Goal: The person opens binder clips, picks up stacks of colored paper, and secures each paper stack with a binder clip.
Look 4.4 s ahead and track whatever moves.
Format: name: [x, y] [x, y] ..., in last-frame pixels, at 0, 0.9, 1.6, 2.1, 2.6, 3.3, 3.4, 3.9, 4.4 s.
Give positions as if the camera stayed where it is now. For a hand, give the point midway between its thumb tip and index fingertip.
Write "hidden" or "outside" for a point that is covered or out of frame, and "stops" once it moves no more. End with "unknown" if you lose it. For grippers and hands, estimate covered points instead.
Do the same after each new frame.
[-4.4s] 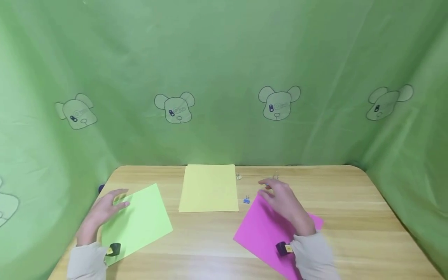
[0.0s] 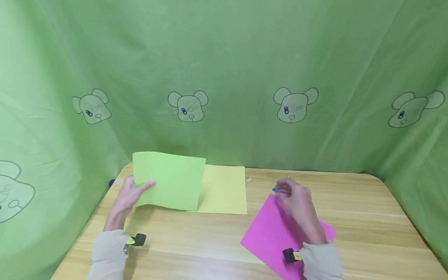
green paper stack: [169, 181] [200, 176] stops
small blue binder clip: [275, 190] [279, 186] [280, 186] [280, 186] [285, 187] [282, 199] [281, 199] [280, 195] [278, 192]
left hand: [166, 180] [196, 176] stops
right hand: [287, 187] [291, 188] [293, 186] [293, 186] [296, 183] [294, 197] [293, 197] [292, 195] [289, 193]

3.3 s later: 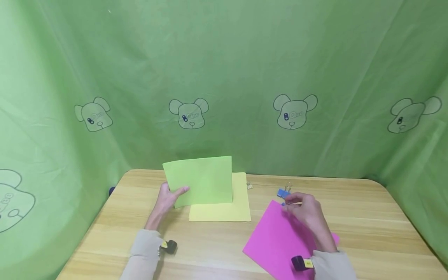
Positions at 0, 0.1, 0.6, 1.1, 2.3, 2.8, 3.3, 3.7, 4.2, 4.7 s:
green paper stack: [201, 182] [201, 182] [201, 182] [201, 183] [211, 185] [218, 191] [224, 194] [226, 197] [229, 198] [230, 199]
small blue binder clip: [283, 205] [283, 205] [282, 201] [279, 198] [279, 194] [278, 196] [277, 195] [275, 198] [271, 200] [268, 201]
left hand: [198, 184] [199, 184] [199, 184] [198, 184] [207, 184] [215, 189] [219, 191] [218, 192] [221, 193] [224, 195]
right hand: [295, 203] [295, 203] [294, 201] [291, 199] [292, 194] [290, 196] [289, 196] [288, 198] [283, 201] [282, 203]

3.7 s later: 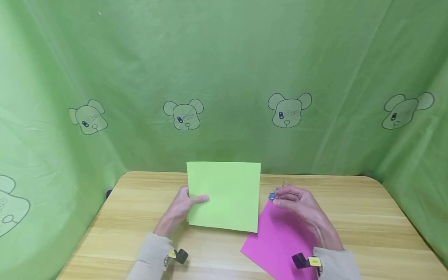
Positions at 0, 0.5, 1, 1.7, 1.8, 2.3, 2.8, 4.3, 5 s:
green paper stack: [223, 197] [226, 198] [227, 199] [229, 200] [229, 201] [230, 200] [230, 199] [243, 235] [211, 215]
small blue binder clip: [272, 197] [267, 199] [265, 200] [265, 200] [264, 200] [264, 201] [264, 199] [253, 202] [216, 180]
left hand: [215, 192] [218, 193] [221, 195] [220, 196] [219, 195] [221, 196] [223, 196] [236, 211] [204, 192]
right hand: [284, 197] [280, 200] [279, 201] [278, 202] [277, 202] [276, 202] [276, 200] [266, 197] [274, 192]

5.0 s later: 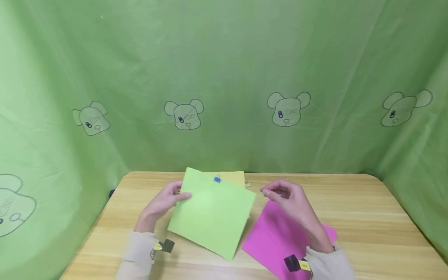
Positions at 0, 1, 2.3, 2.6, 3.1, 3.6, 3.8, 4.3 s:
green paper stack: [212, 213] [155, 213] [150, 217] stops
small blue binder clip: [217, 179] [160, 184] [156, 190] stops
small yellow binder clip: [248, 184] [248, 184] [246, 183] [247, 185] [249, 188] [255, 193] [256, 194] [267, 197]
left hand: [205, 191] [151, 196] [145, 198] [144, 196] [149, 195] [191, 190] [206, 189] [217, 186]
right hand: [274, 190] [266, 184] [257, 183] [257, 184] [258, 185] [266, 189] [268, 191] [279, 193]

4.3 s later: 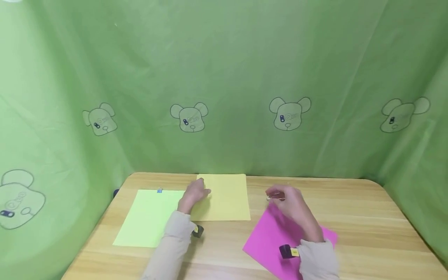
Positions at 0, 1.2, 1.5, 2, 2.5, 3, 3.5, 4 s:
small yellow binder clip: [268, 198] [293, 199] stops
left hand: [219, 187] [220, 198] [218, 195] [218, 194] [219, 194] [220, 192] [213, 187] [213, 182]
right hand: [280, 195] [302, 198] stops

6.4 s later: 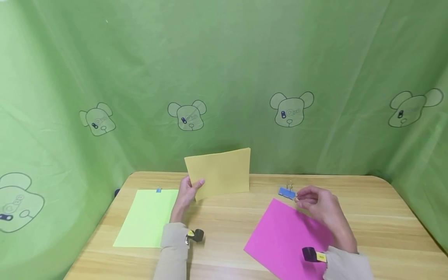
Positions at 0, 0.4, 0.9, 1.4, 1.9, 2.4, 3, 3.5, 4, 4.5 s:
yellow paper stack: [221, 173] [221, 173] [219, 170] [221, 172] [220, 174] [221, 175] [220, 177] [221, 183] [225, 185] [228, 186]
small yellow binder clip: [296, 199] [293, 198] [292, 197] [293, 198] [293, 197] [291, 195] [291, 191] [292, 188] [287, 189] [280, 191]
left hand: [215, 176] [215, 177] [215, 175] [216, 175] [216, 177] [214, 176] [213, 178] [214, 183] [217, 185] [220, 185]
right hand: [306, 199] [304, 198] [304, 197] [304, 198] [304, 196] [302, 195] [303, 192] [306, 188] [299, 190] [293, 190]

